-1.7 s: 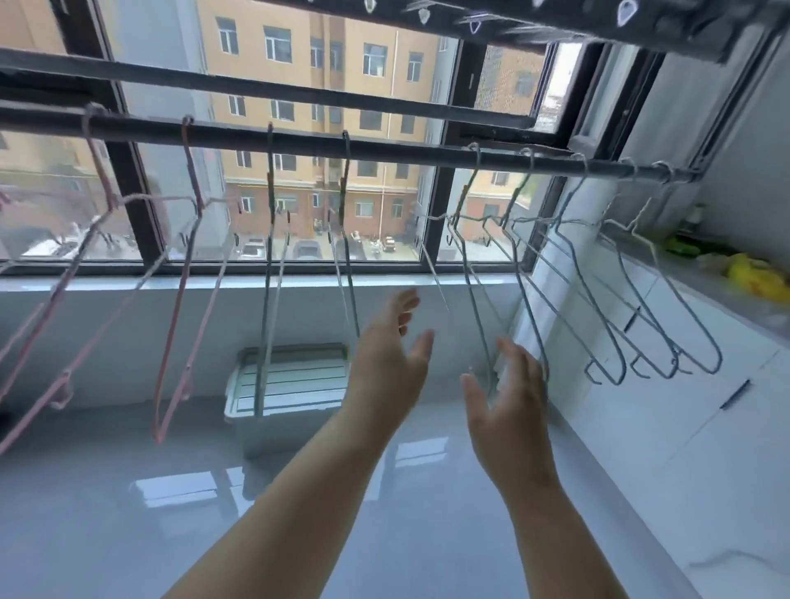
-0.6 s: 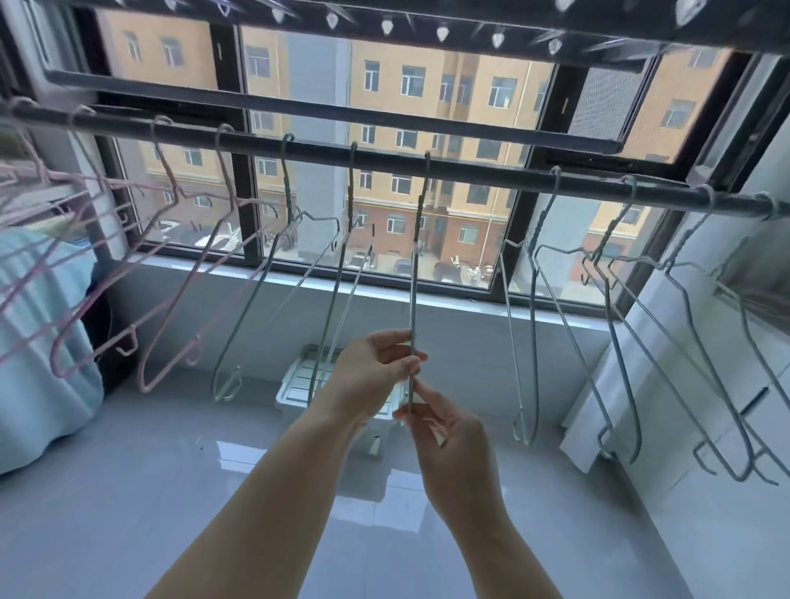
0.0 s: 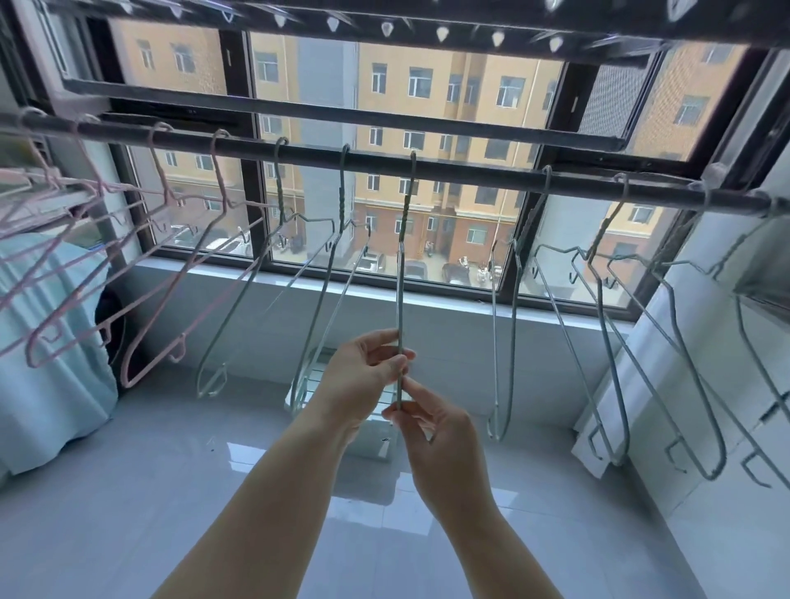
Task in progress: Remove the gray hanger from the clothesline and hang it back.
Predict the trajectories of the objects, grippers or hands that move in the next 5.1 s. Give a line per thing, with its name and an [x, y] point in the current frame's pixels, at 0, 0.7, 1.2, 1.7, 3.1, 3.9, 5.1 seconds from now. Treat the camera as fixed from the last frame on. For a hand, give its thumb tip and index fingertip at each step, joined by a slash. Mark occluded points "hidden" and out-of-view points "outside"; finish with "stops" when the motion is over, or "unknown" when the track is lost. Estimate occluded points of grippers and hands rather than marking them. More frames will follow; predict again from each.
gray wire hanger: [401, 290] [423, 293] stops
gray wire hanger: [509, 309] [509, 309] [520, 300] [479, 286] [535, 300] stops
gray wire hanger: [595, 321] [595, 321] [595, 321] [595, 321] [573, 304] [529, 302] [535, 305]
gray wire hanger: [664, 333] [664, 333] [664, 333] [664, 333] [664, 333] [664, 333] [647, 319]
left hand: [404, 359]/[403, 331] [438, 328]/[425, 275] [533, 352]/[536, 351] [490, 339]/[500, 337] [602, 366]/[589, 339] [563, 365]/[537, 328] [697, 385]/[683, 376]
right hand: [393, 410]/[392, 370] [527, 390]/[554, 355] [529, 376]/[521, 347] [486, 368]/[483, 335] [611, 400]/[601, 365] [634, 396]/[630, 371] [685, 415]/[673, 387]

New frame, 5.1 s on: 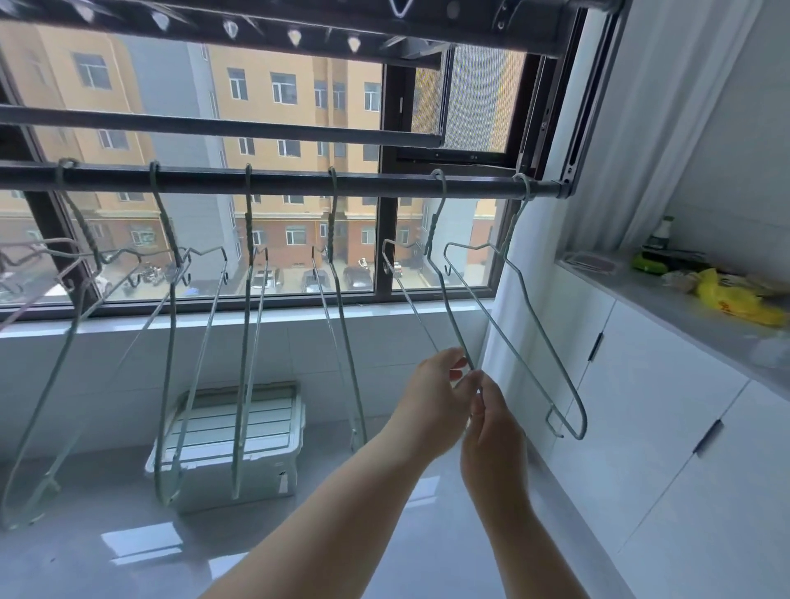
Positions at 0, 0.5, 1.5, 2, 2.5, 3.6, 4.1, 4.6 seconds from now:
gray wire hanger: [336, 315] [336, 315] [357, 303] [362, 312] [363, 308] [402, 310] [409, 309] [373, 311]
gray wire hanger: [439, 309] [428, 308] [450, 311] [434, 311] [451, 302] [471, 299] [457, 310] [457, 310]
left hand: [476, 367]/[471, 359] [474, 371]/[459, 354] [376, 361]/[374, 344] [393, 364]/[373, 325] [391, 359]/[371, 322] [426, 359]/[408, 321] [435, 358]/[414, 319] [410, 362]/[385, 323]
right hand: [478, 396]/[469, 370] [467, 395]/[461, 372] [370, 406]/[359, 372] [455, 366]/[467, 338] [476, 354]/[468, 323] [487, 350]/[510, 314] [422, 414]/[426, 359] [400, 422]/[399, 370]

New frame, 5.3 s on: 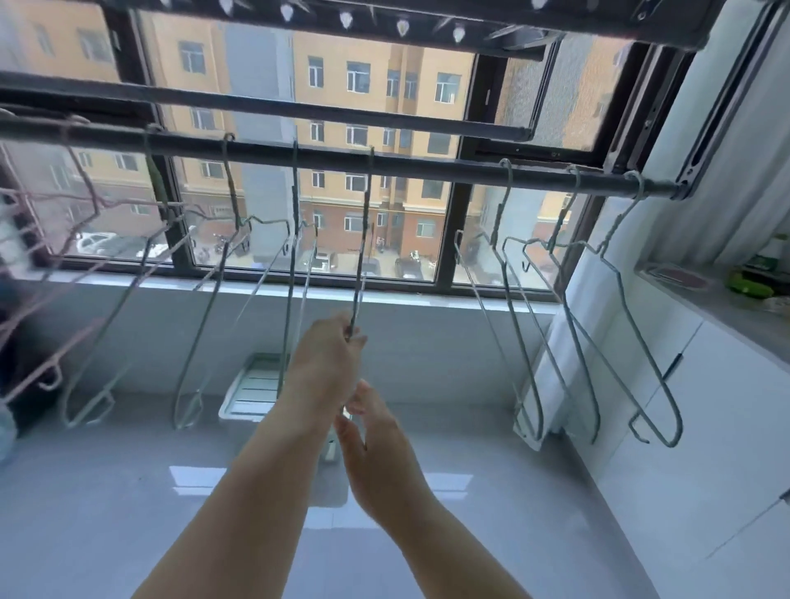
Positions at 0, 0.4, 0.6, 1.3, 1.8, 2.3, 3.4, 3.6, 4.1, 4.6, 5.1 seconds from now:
gray wire hanger: [296, 278] [296, 278] [296, 278] [296, 278] [296, 278] [280, 269] [231, 288] stops
gray wire hanger: [360, 278] [397, 282] [423, 283] [404, 285] [384, 294] stops
gray wire hanger: [225, 290] [225, 290] [225, 290] [225, 290] [225, 290] [225, 290] [225, 290] [225, 290] [202, 268] [198, 267] [29, 280]
left hand: [362, 331]/[361, 332] [394, 339]/[387, 315] [424, 341]/[417, 316] [412, 347]/[407, 320] [366, 339]/[359, 304] [279, 344]/[287, 323] [253, 312]/[249, 273] [179, 305]/[174, 278] [198, 341]/[213, 312] [227, 345]/[239, 317] [105, 301]/[93, 252]
right hand: [336, 408]/[340, 373] [373, 412]/[364, 383] [401, 415]/[396, 382] [388, 418]/[385, 387] [363, 405]/[389, 373] [256, 391]/[259, 355] [259, 393]/[283, 355] [156, 400]/[190, 358] [162, 403]/[181, 362] [194, 407]/[212, 362] [97, 410]/[126, 358]

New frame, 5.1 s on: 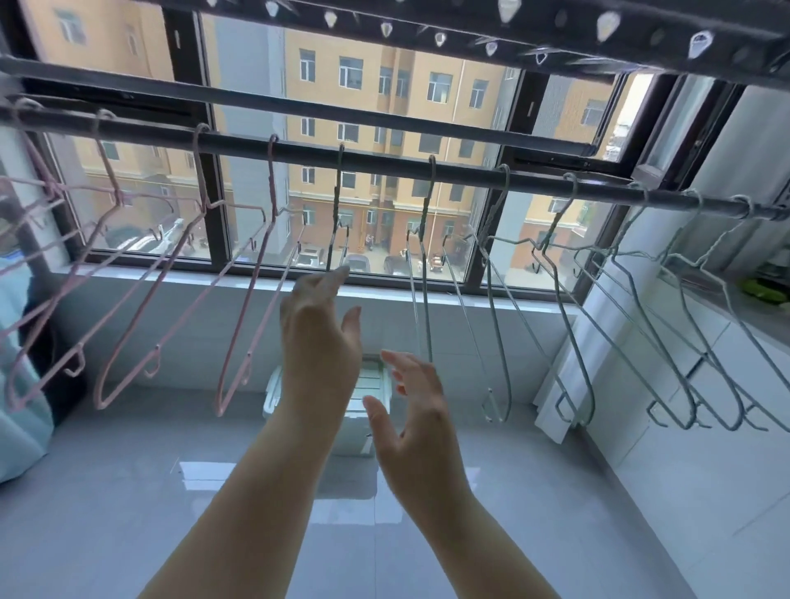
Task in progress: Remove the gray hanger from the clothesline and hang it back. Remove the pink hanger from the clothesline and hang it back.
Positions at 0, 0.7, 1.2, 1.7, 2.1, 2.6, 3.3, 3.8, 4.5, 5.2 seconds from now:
gray wire hanger: [336, 247] [341, 270] [363, 280] [422, 287] [422, 287] [422, 287] [422, 287] [422, 287] [422, 287] hidden
pink wire hanger: [259, 282] [259, 282] [259, 282] [268, 266] [274, 268] [275, 276] stops
pink wire hanger: [173, 272] [173, 272] [173, 272] [173, 272] [173, 272] [173, 272] [172, 258] [193, 246] [165, 254] [159, 268]
pink wire hanger: [80, 259] [80, 259] [80, 259] [80, 259] [80, 259] [80, 259] [80, 259] [101, 248] [48, 248] outside
left hand: [353, 303]/[343, 261] [319, 350]/[318, 321] [314, 350]/[302, 304] [257, 359]/[264, 329] [272, 354]/[272, 320] [203, 355]/[193, 310] [58, 311]/[47, 282] [66, 310]/[93, 298] [30, 325]/[34, 299] outside
right hand: [368, 396]/[378, 353] [304, 390]/[296, 364] [307, 401]/[325, 362] [234, 404]/[248, 360] [254, 394]/[261, 355] [226, 429]/[248, 377] [148, 314]/[174, 302] [169, 310]/[186, 291] [130, 323]/[151, 314] outside

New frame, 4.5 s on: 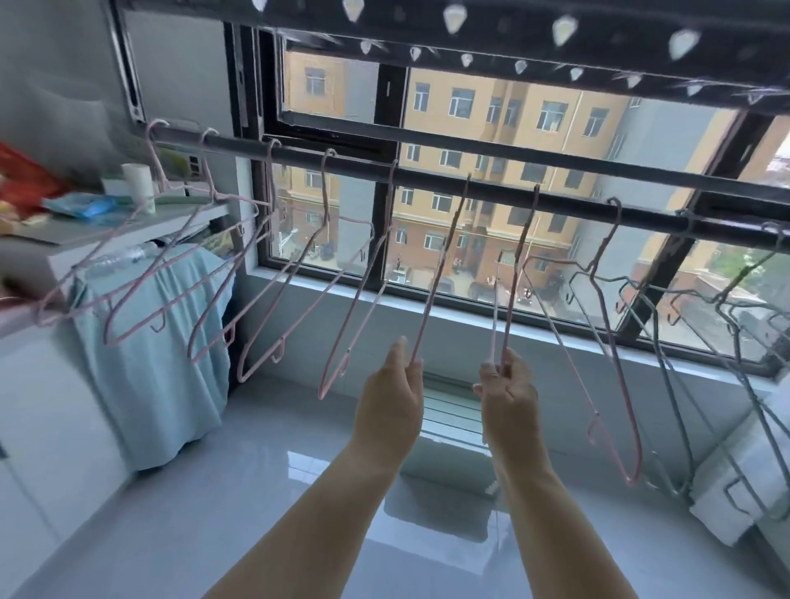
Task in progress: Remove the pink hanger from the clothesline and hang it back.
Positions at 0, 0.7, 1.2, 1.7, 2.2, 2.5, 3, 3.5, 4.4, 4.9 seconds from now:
pink wire hanger: [302, 269] [302, 269] [312, 260] [321, 259] [316, 260] [320, 271] stops
pink wire hanger: [241, 253] [241, 253] [241, 253] [253, 256] [252, 253] [262, 252] stops
left hand: [418, 354]/[403, 328] [186, 324]/[181, 299] [214, 308]/[223, 304] [208, 308]/[216, 305] [198, 335]/[198, 315] [235, 332]/[235, 295] [251, 343]/[250, 302] [267, 354]/[265, 306] [91, 330]/[84, 299] [54, 305]/[59, 290]
right hand: [482, 363]/[485, 354] [239, 346]/[249, 301] [275, 327]/[302, 307] [289, 327]/[284, 300] [266, 321]/[280, 309] [336, 327]/[372, 299] [352, 332]/[357, 315] [355, 334]/[358, 325] [123, 386]/[129, 335] [111, 296]/[121, 268]

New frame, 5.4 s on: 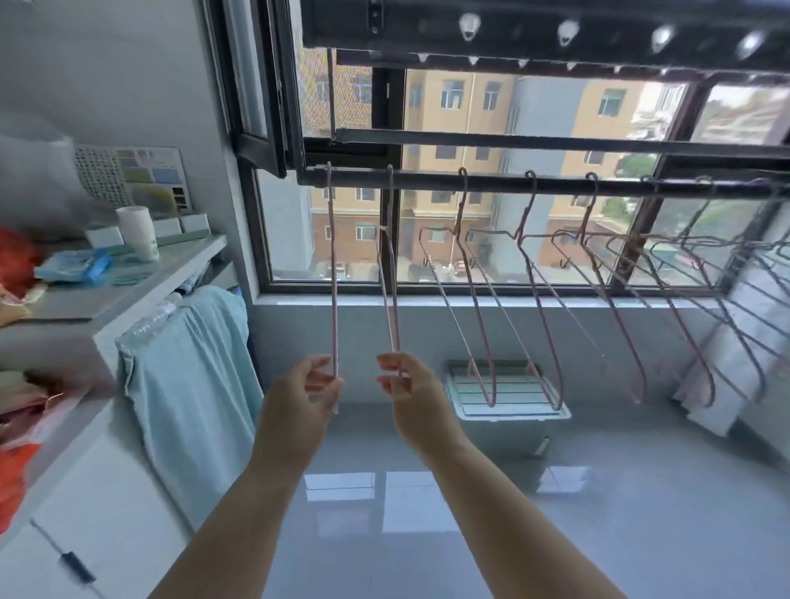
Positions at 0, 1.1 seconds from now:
left hand: [341, 376]/[331, 356] [323, 380]/[323, 359]

